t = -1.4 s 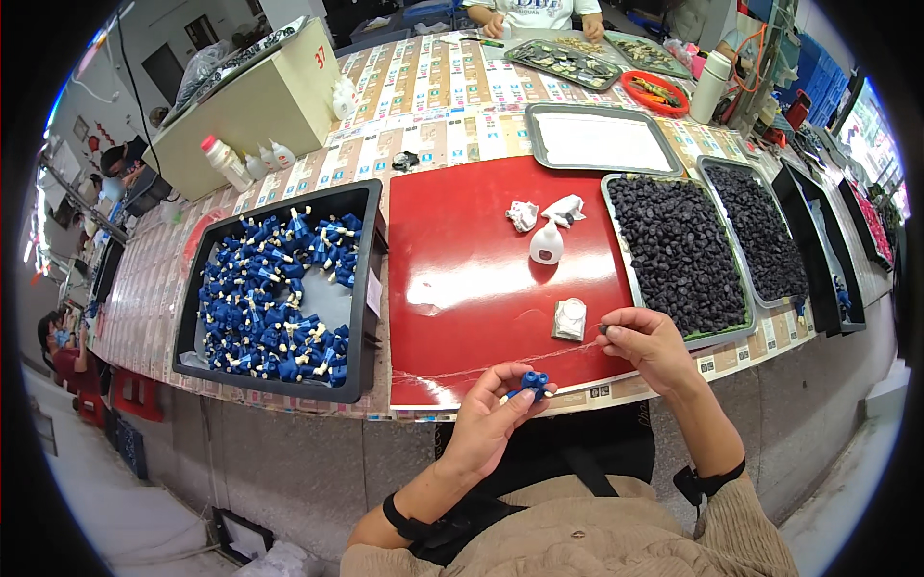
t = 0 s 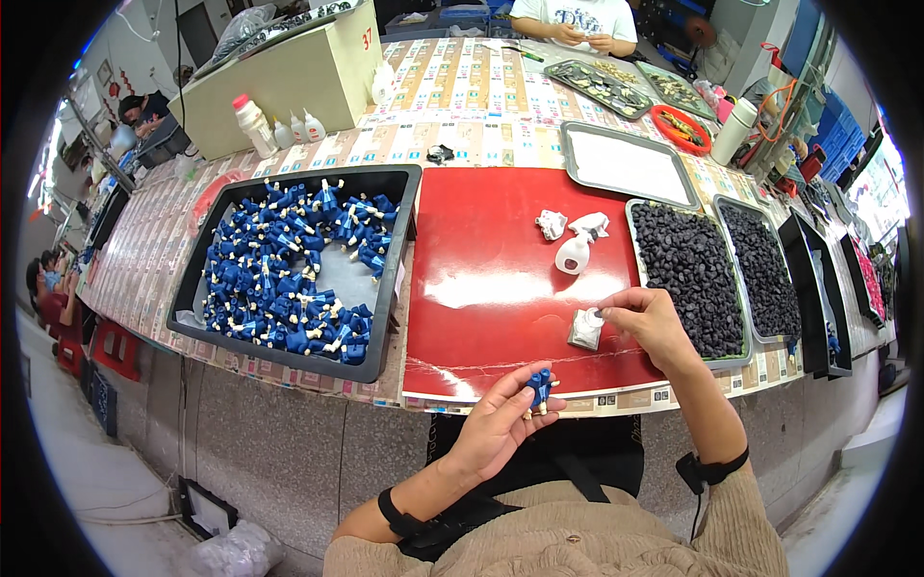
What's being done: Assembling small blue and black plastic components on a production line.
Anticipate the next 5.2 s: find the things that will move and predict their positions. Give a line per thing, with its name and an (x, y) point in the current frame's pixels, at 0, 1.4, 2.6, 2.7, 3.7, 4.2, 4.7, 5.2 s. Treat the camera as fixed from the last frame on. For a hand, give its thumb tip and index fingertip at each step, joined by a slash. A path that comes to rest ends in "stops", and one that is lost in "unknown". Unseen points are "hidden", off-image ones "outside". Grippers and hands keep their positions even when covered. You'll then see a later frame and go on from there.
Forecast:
blue toy figure body: (540, 388) (551, 397) (554, 407) (554, 407) (555, 403) (554, 405) (523, 393) (525, 390)
small black plastic shoe: (598, 313) (567, 393) (569, 410) (570, 410) (573, 408) hidden hidden hidden
left hand: (529, 389)/(545, 366) (553, 411)/(553, 382) (554, 420)/(560, 391) (555, 420)/(561, 392) (552, 417)/(558, 385) (553, 422)/(564, 393) (522, 406)/(529, 375) (525, 404)/(532, 377)
right hand: (606, 313)/(603, 311) (575, 391)/(573, 389) (575, 410)/(572, 402) (576, 413)/(572, 402) (581, 409)/(575, 404) (579, 409)/(573, 413) (733, 305)/(734, 300) (759, 299)/(759, 291)

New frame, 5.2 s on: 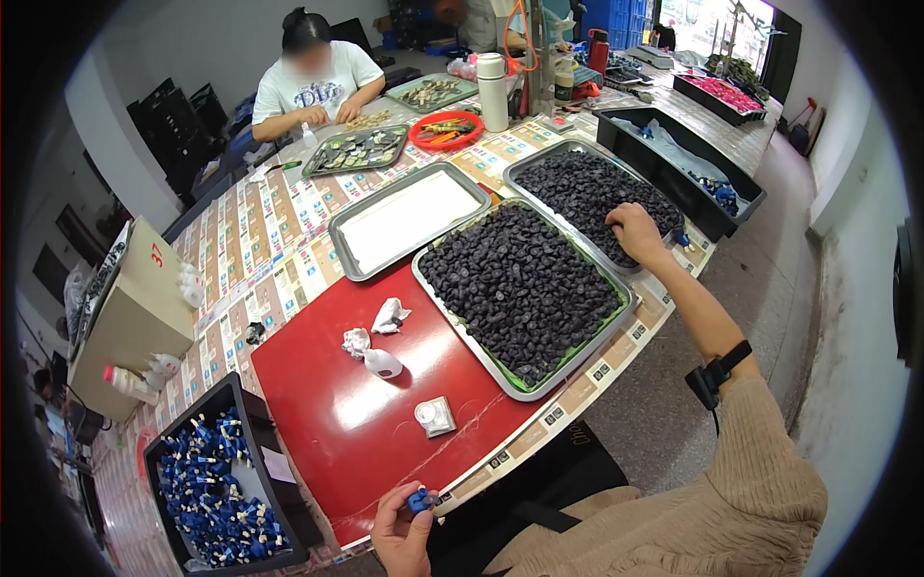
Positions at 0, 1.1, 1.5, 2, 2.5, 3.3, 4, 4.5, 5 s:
blue toy figure body: (419, 501) (430, 496) (427, 497) (425, 500) (427, 499) (440, 499) (460, 507) (458, 508) (454, 498)
small black plastic shoe: hidden (443, 492) (440, 492) (438, 496) (440, 494) (454, 495) (478, 501) (475, 503) hidden
small black plastic shoe: hidden (455, 399) (439, 397) (439, 393) (448, 395) (451, 484) (469, 493) (468, 494) hidden
left hand: (427, 510)/(416, 487) (439, 506)/(425, 482) (437, 509)/(422, 484) (435, 511)/(421, 486) (437, 511)/(423, 486) (452, 511)/(434, 483) (471, 519)/(455, 495) (467, 519)/(449, 496) (464, 510)/(446, 484)
right hand: (615, 226)/(610, 220) (461, 398)/(452, 397) (446, 394)/(442, 393) (446, 389)/(445, 386) (453, 393)/(455, 389) (455, 479)/(450, 477) (470, 489)/(471, 488) (471, 491)/(467, 487) (471, 488)/(458, 483)

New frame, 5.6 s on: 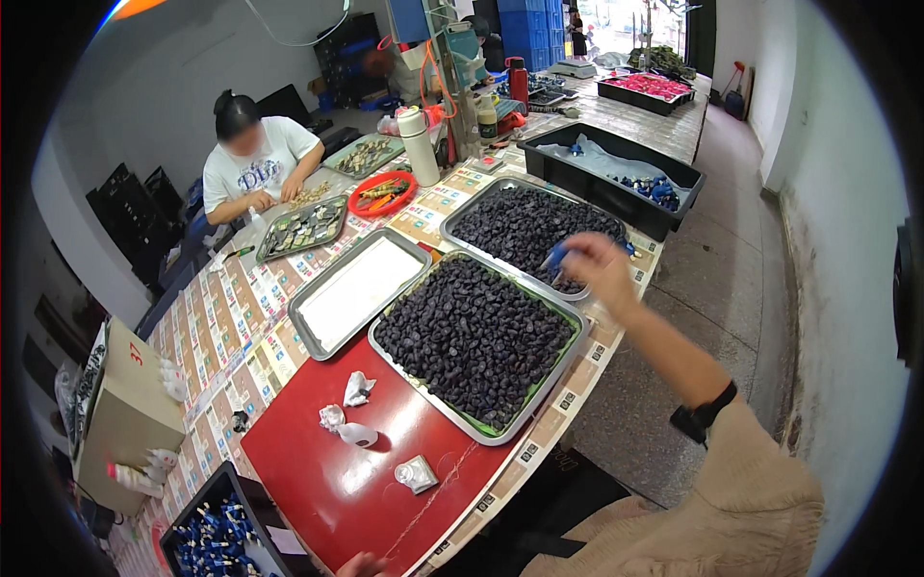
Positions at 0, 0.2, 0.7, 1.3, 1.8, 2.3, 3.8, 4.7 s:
blue toy figure body: (557, 257) (674, 189) hidden hidden hidden hidden hidden hidden
blue toy figure body: hidden hidden hidden hidden hidden outside (443, 527) (441, 528)
small black plastic shoe: hidden hidden hidden hidden hidden hidden (457, 469) (414, 457)
left hand: (381, 574)/(361, 554) outside/(314, 575) outside/(265, 575) (249, 560)/(250, 544) (240, 565)/(231, 554) outside (448, 533)/(437, 518) (447, 535)/(434, 520)
right hand: (573, 264)/(571, 248) (666, 194)/(669, 184) unknown

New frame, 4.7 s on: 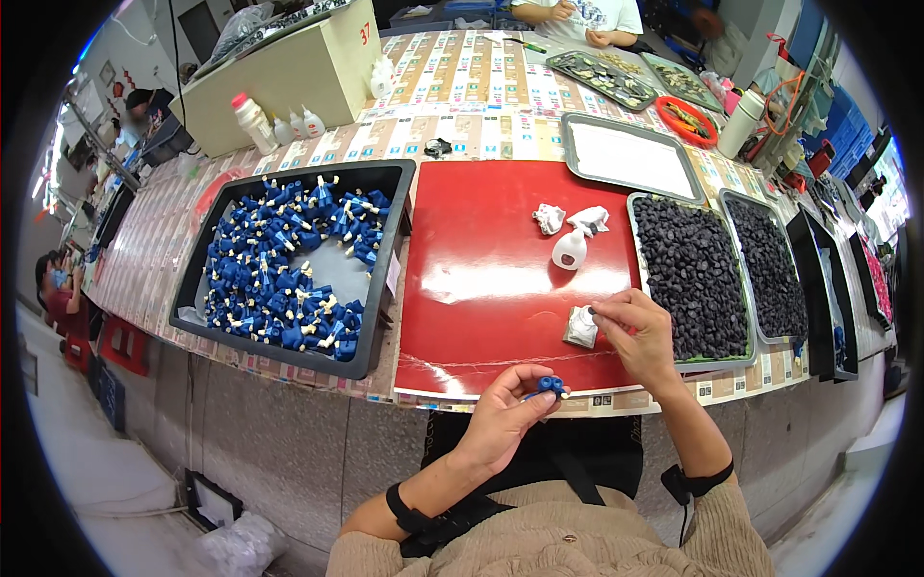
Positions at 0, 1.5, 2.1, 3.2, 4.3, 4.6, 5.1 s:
small black plastic shoe: (592, 310) (577, 373) (587, 376) (583, 383) stops
left hand: (549, 395)/(550, 373) (548, 393)/(544, 372) (556, 396)/(546, 381) (557, 396)/(552, 377) (557, 405)/(554, 370) (565, 406)/(561, 370) (565, 406)/(563, 370)
right hand: (600, 318)/(597, 304) (585, 381)/(580, 367) (595, 382)/(588, 367) (588, 392)/(591, 371) (587, 391)/(585, 375) (595, 393)/(594, 375) (588, 397)/(588, 378)

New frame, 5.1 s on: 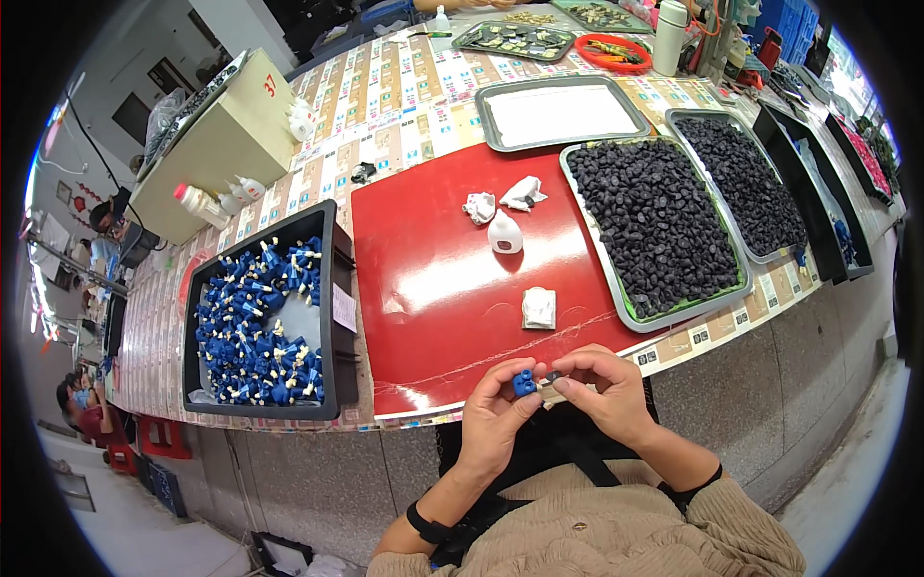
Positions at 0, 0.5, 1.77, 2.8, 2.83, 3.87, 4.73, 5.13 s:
blue toy figure body: (524, 384) (504, 387) (522, 384) (542, 386) (542, 386) (538, 386) (543, 401) (545, 412)
small black plastic shoe: (553, 376) (540, 377) (568, 363) (557, 386) (557, 386) (553, 389) (561, 401) (563, 415)
left hand: (540, 398)/(530, 361) (519, 400)/(509, 365) (536, 396)/(527, 363) (555, 401)/(549, 368) (556, 401)/(550, 367) (546, 400)/(544, 365) (550, 414)/(549, 380) (554, 426)/(556, 394)
right hand: (560, 385)/(554, 365) (553, 385)/(547, 364) (576, 372)/(576, 353) (566, 393)/(560, 376) (567, 393)/(560, 377) (566, 391)/(560, 379) (570, 398)/(566, 398) (568, 412)/(567, 413)

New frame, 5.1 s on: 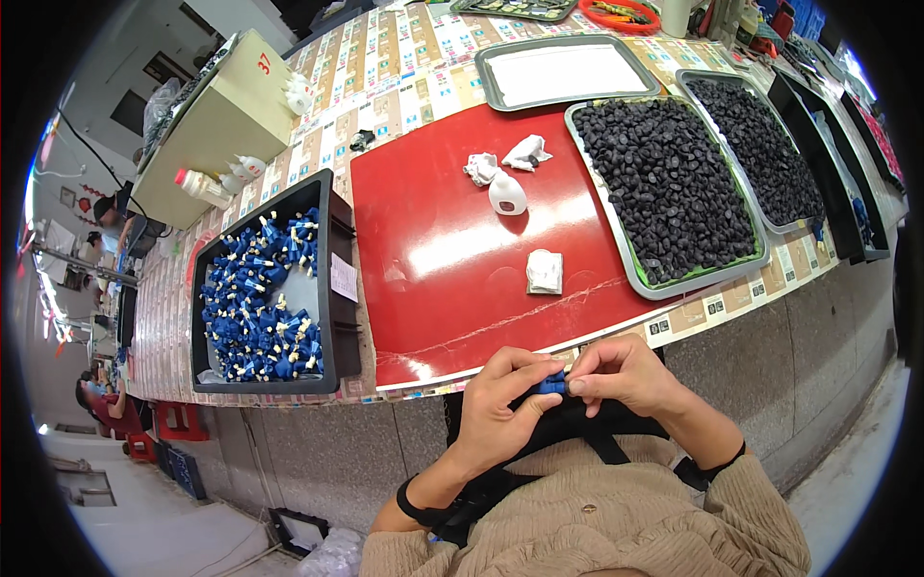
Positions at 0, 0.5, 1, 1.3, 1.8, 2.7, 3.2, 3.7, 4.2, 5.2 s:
blue toy figure body: (550, 384) (545, 384) (517, 364) (519, 364) (525, 363) (521, 353) (516, 351) (514, 350) (510, 354) (529, 366)
small black plastic shoe: (569, 387) hidden hidden hidden hidden hidden hidden hidden hidden (548, 367)
small black plastic shoe: hidden hidden hidden hidden (742, 208) (590, 273) (553, 252) (551, 250) (562, 259) (547, 353)
left hand: (559, 399)/(561, 365) (547, 400)/(553, 369) (515, 369)/(526, 340) (519, 372)/(528, 344) (524, 368)/(529, 342) (517, 359)/(525, 329) (520, 364)/(522, 330) (517, 363)/(519, 329) (514, 365)/(517, 331) (541, 384)/(530, 346)
right hand: (573, 384)/(573, 384) (577, 383)/(572, 383) (778, 183)/(776, 175) (759, 177)/(758, 172) (751, 210)/(743, 197) (598, 277)/(591, 267) (563, 249)/(557, 247) (563, 250)/(562, 247) (571, 257)/(568, 257) (553, 350)/(551, 346)

